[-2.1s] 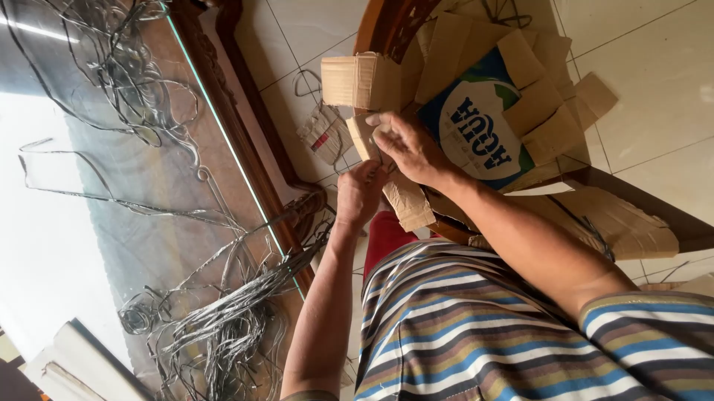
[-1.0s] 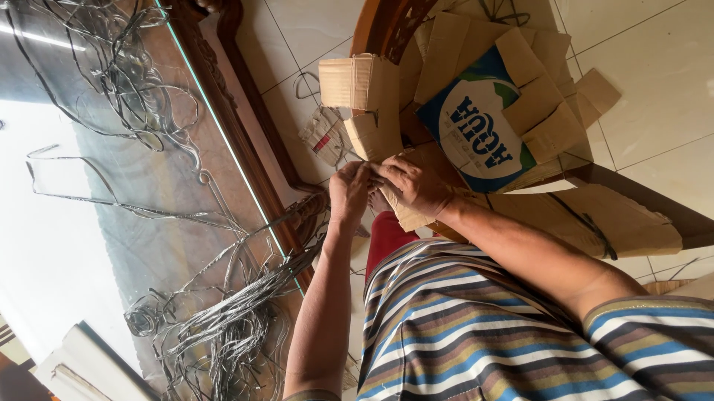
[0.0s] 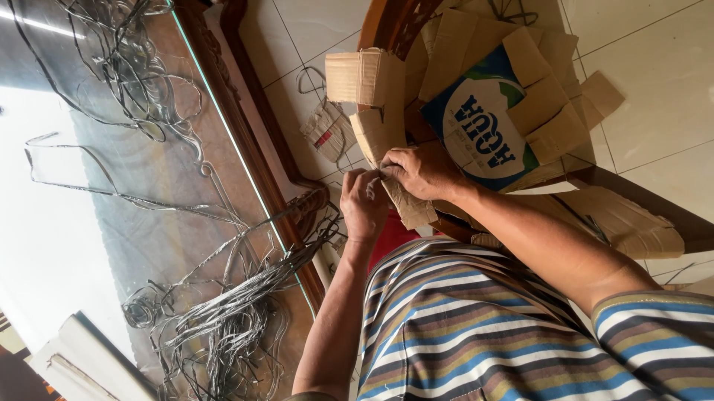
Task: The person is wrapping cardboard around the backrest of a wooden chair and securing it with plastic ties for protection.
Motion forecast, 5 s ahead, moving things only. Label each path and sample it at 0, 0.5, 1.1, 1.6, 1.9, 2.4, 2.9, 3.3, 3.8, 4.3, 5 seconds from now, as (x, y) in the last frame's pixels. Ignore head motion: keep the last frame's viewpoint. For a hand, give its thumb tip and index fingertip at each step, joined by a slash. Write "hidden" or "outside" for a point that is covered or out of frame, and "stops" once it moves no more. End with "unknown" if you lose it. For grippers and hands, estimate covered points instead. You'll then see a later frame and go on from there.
gray plastic tie: hidden hidden hidden hidden hidden hidden (242, 293) (195, 280) (181, 222) (197, 316) (417, 203)
left hand: (376, 180)/(379, 175) (369, 183)/(372, 185) (374, 231)/(375, 227) (325, 275)/(329, 270) (320, 302)/(326, 299) (281, 304)/(286, 292) (240, 293)/(251, 285) (222, 297)/(239, 296) (211, 316)/(194, 337) (188, 313)/(220, 291) (375, 210)/(386, 224)
right hand: (384, 170)/(387, 173) (401, 161)/(408, 165) (436, 147)/(428, 136) (287, 246)/(282, 245) (277, 288)/(270, 281) (254, 297)/(258, 292) (241, 298)/(242, 298) (225, 272)/(231, 277) (225, 221)/(220, 225) (237, 293)/(250, 299) (504, 184)/(503, 192)

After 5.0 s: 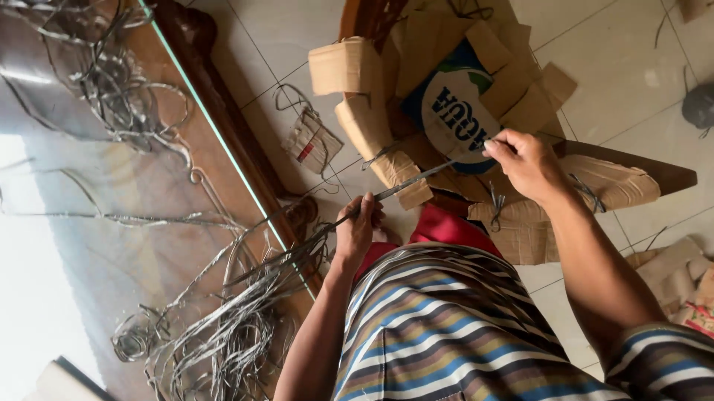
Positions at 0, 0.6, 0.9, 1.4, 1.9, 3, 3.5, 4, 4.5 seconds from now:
gray plastic tie: (411, 182) (413, 171) (405, 177) (401, 193) (418, 203) (423, 193) (393, 190) (407, 168) (399, 167)
left hand: (371, 194)/(383, 208) (400, 178)/(399, 193) (400, 179)/(397, 194) (394, 182)/(397, 204) (389, 199)/(399, 211) (373, 185)/(387, 188) (385, 191)/(391, 208) (391, 192)/(391, 187) (401, 174)/(399, 150)
right hand: (490, 150)/(490, 159) (446, 106)/(447, 99) (417, 152)/(422, 153) (395, 169)/(396, 166) (401, 159)/(403, 152) (411, 139)/(408, 137) (411, 192)/(398, 183) (420, 161)/(419, 164) (405, 174)/(406, 186)

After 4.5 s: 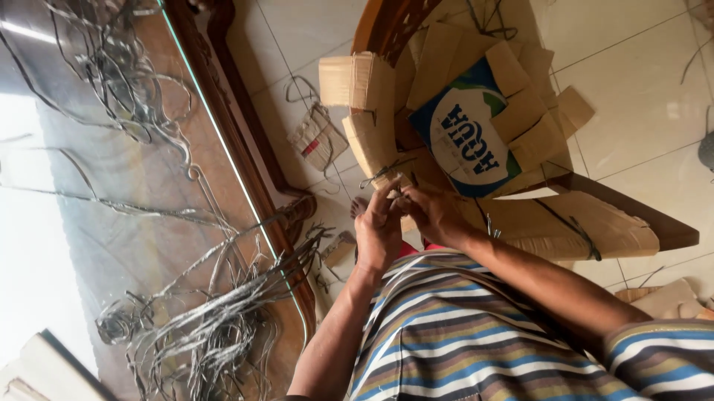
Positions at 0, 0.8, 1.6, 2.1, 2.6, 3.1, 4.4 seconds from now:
gray plastic tie: (397, 194) (418, 184) (399, 198) (396, 188) (399, 190) (401, 202) (405, 206)
left hand: (398, 202)/(398, 179) (405, 197)/(407, 195) (407, 209)/(402, 218) (409, 194)/(411, 204) (399, 190)/(404, 203) (401, 204)/(391, 196) (407, 223)/(399, 236)
right hand: (403, 201)/(403, 212) (420, 180)/(418, 199) (399, 205)/(393, 206) (421, 196)/(414, 188) (414, 208)/(411, 200) (426, 203)/(430, 214) (416, 191)/(423, 197)

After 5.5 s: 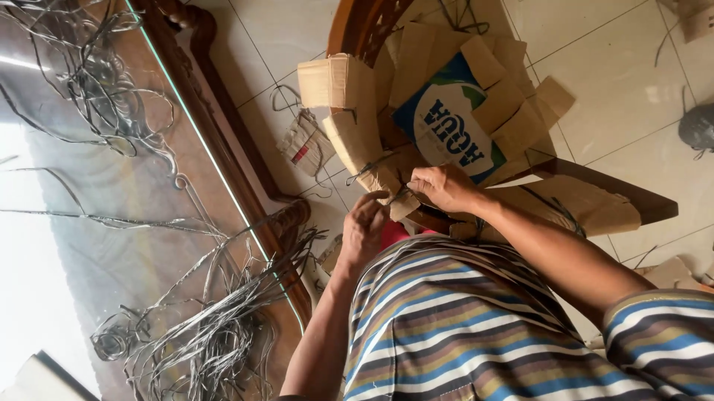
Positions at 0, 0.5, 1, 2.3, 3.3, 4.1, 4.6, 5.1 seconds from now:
gray plastic tie: (399, 194) (394, 188) (387, 193) (382, 188) (382, 190) (389, 191) stops
left hand: (386, 210)/(386, 220) (398, 204)/(394, 196) (393, 205)/(398, 199) (386, 193)/(374, 182) (385, 202)/(379, 197) (387, 201)/(398, 207) (387, 203)/(396, 208) (378, 208)/(385, 210)
right hand: (412, 184)/(418, 193) (400, 192)/(406, 199) (398, 194)/(387, 188) (395, 199)/(395, 195) (392, 198)/(391, 200) (388, 199)/(394, 199) (387, 198)/(393, 199) (404, 183)/(408, 182)

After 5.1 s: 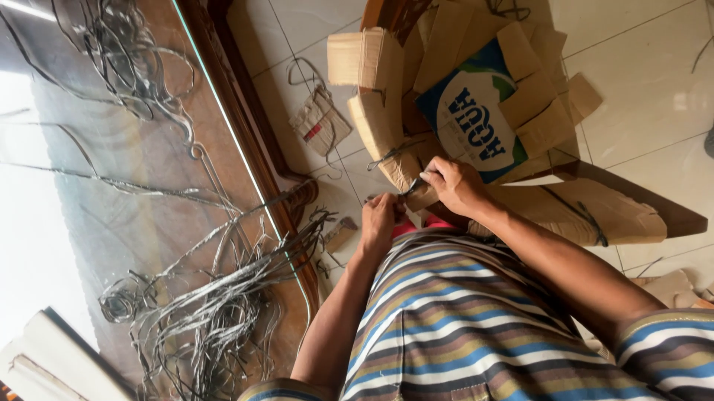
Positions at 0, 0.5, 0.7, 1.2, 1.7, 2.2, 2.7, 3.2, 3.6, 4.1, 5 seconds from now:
brown cardboard piece with flap: (375, 99) (370, 85) (371, 87) (376, 104) (374, 126) (373, 131) (372, 110) (380, 87) (387, 82) (366, 92) (373, 94)
left hand: (395, 199)/(402, 203) (380, 106)/(338, 99) (383, 102)/(350, 72) (380, 101)/(352, 85) (384, 85)/(346, 68) (377, 105)/(361, 103) (379, 98)/(363, 104) (386, 80)/(371, 90) (390, 98)/(359, 75) (300, 238)/(303, 230) (242, 288)/(248, 277)
right hand: (425, 177)/(429, 176) (387, 118)/(388, 101) (386, 100)/(388, 101) (397, 71)/(398, 101) (402, 88)/(401, 95) (391, 118)/(400, 104) (391, 63)/(390, 87) (375, 45)/(391, 61) (377, 58)/(420, 65) (366, 64)/(370, 47) (232, 265)/(234, 266)

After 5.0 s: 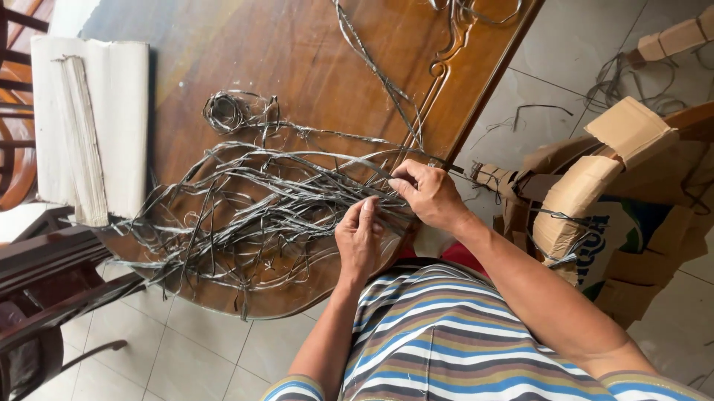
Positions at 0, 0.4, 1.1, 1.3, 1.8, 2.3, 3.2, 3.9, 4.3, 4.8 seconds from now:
brown cardboard piece with flap: (600, 167) (600, 167) (600, 167) (600, 167) (600, 167) (622, 158) (578, 165) (578, 178) stops
gray plastic tie: (363, 163) (376, 142) (527, 128) (613, 127) outside (685, 185) (611, 171) (551, 191) (545, 200) (544, 202)
left hand: (369, 203)/(377, 199) (291, 118)/(308, 111) (390, 33)/(404, 35) (468, 14)/(476, 17) outside (682, 173)/outside (617, 154)/(609, 152) (617, 130)/(599, 153) (588, 127)/(562, 142) (563, 138)/(561, 143)
right hand: (393, 181)/(390, 183) (450, 164)/(450, 166) (678, 213)/(666, 228) outside outside (707, 193)/(684, 201) (627, 195)/(628, 198) (550, 167)/(549, 173) (556, 157)/(552, 163) (577, 156)/(565, 160)

